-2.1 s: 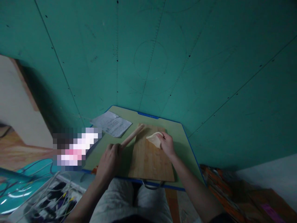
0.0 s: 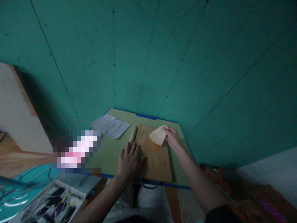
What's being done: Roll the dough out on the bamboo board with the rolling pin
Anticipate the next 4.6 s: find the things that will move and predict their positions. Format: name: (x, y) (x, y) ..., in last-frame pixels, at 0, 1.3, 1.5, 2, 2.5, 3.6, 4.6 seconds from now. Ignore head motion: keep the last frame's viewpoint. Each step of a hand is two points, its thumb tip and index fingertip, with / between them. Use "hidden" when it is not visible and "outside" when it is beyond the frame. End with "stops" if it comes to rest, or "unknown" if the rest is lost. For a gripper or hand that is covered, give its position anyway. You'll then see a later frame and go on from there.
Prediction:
wooden rolling pin: (130, 142) (135, 145) (135, 145) (135, 145) (135, 145) (131, 138) (154, 138)
flat round of dough: (158, 136) (152, 143) (151, 143) (154, 150) (154, 142) (153, 141) (155, 142)
left hand: (143, 155)/(139, 146) (152, 140)/(149, 147) (153, 140)/(150, 147) (149, 139)/(146, 148) (147, 130)/(146, 134) (148, 144)/(147, 133) (144, 140)/(147, 138)
right hand: (162, 127)/(163, 129) (156, 138)/(150, 139) (155, 139)/(151, 142) (159, 140)/(156, 144) (162, 134)/(160, 137) (154, 142)/(155, 133) (163, 134)/(161, 130)

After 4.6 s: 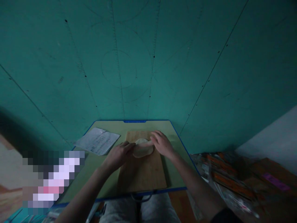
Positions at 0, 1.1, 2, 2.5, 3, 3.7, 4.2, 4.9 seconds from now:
wooden rolling pin: (137, 146) (140, 152) (135, 152) (144, 156) (144, 157) (141, 141) (144, 149) (154, 147)
left hand: (132, 149)/(136, 146) (134, 164)/(134, 151) (126, 158)/(126, 151) (140, 176)/(142, 160) (139, 170)/(136, 156) (133, 131)/(132, 132) (134, 145)/(132, 145) (145, 135)/(145, 132)
right hand: (151, 137)/(149, 133) (154, 156)/(152, 146) (139, 135)/(138, 136) (149, 144)/(147, 138) (156, 153)/(156, 144) (151, 133)/(151, 132) (154, 152)/(153, 144) (157, 160)/(157, 144)

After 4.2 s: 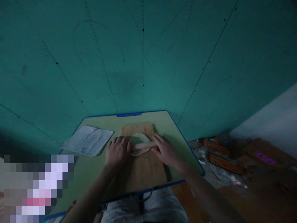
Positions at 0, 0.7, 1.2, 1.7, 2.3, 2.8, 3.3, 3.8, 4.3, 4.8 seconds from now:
wooden rolling pin: (139, 147) (147, 147) (149, 145) (138, 148) (152, 150) (146, 145) (132, 150) (141, 145) (134, 146) (129, 150)
left hand: (129, 142)/(128, 142) (141, 129)/(140, 126) (143, 124)/(142, 123) (131, 135)/(133, 132) (156, 123)/(155, 125) (148, 127)/(148, 128) (126, 133)/(129, 128) (135, 130)/(135, 129) (126, 137)/(129, 131) (122, 145)/(121, 142)
right hand: (152, 146)/(150, 138) (155, 155)/(154, 139) (154, 153)/(152, 142) (145, 173)/(141, 154) (159, 159)/(155, 145) (145, 172)/(142, 154) (116, 187)/(114, 178) (149, 155)/(140, 143) (138, 168)/(135, 151) (132, 173)/(133, 154)

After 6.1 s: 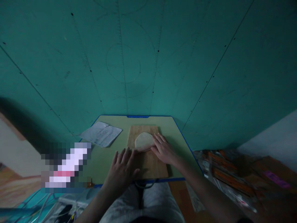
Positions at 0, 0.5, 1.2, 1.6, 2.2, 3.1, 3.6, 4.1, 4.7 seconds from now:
wooden rolling pin: (143, 151) (143, 153) (146, 154) (146, 154) (150, 168) stops
left hand: (137, 167)/(135, 152) (132, 176)/(137, 160) (139, 165)/(136, 150) (139, 164)/(136, 149) (147, 154)/(147, 139) (144, 152)/(142, 139) (144, 151)/(141, 139) (148, 150)/(145, 138) (142, 148)/(140, 138)
right hand: (151, 147)/(150, 137) (157, 154)/(154, 143) (159, 164)/(157, 148) (155, 157)/(155, 146) (170, 159)/(169, 161) (166, 155)/(163, 153) (148, 152)/(148, 135) (151, 146)/(148, 135) (145, 148)/(148, 135)

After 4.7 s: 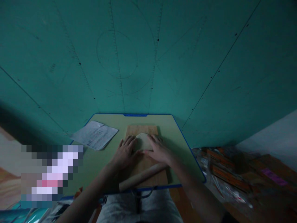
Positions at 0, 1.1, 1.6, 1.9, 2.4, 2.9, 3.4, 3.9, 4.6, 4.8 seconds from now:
wooden rolling pin: (145, 175) (149, 171) (137, 149) (139, 149) (136, 143) (140, 148) (136, 144) (141, 147) (142, 136) (141, 139)
left hand: (140, 150)/(138, 139) (133, 177)/(137, 169) (123, 159)/(128, 155) (127, 156)/(131, 147) (129, 140)/(127, 137) (134, 158)/(134, 147) (130, 160)/(134, 144) (129, 161)/(138, 147) (135, 132)/(131, 126) (134, 136)/(132, 130)
right hand: (143, 151)/(146, 136) (172, 150)/(170, 153) (164, 142)/(162, 146) (151, 134)/(150, 132) (144, 121)/(143, 123) (151, 134)/(150, 133) (133, 124)/(135, 124) (150, 132)/(147, 132) (153, 133)/(154, 128) (153, 137)/(151, 132)

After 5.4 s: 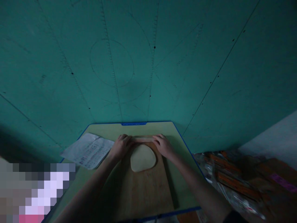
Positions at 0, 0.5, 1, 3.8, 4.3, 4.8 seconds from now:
wooden rolling pin: (141, 139) (140, 144) (116, 146) (115, 172) stops
left hand: (132, 142)/(133, 140) (131, 145)/(131, 146) (110, 155)/(111, 161) unknown
right hand: (154, 141)/(151, 138) (154, 143)/(152, 141) (135, 154)/(133, 150) (155, 173)/(152, 160) (153, 172)/(149, 160) (130, 163)/(132, 150)

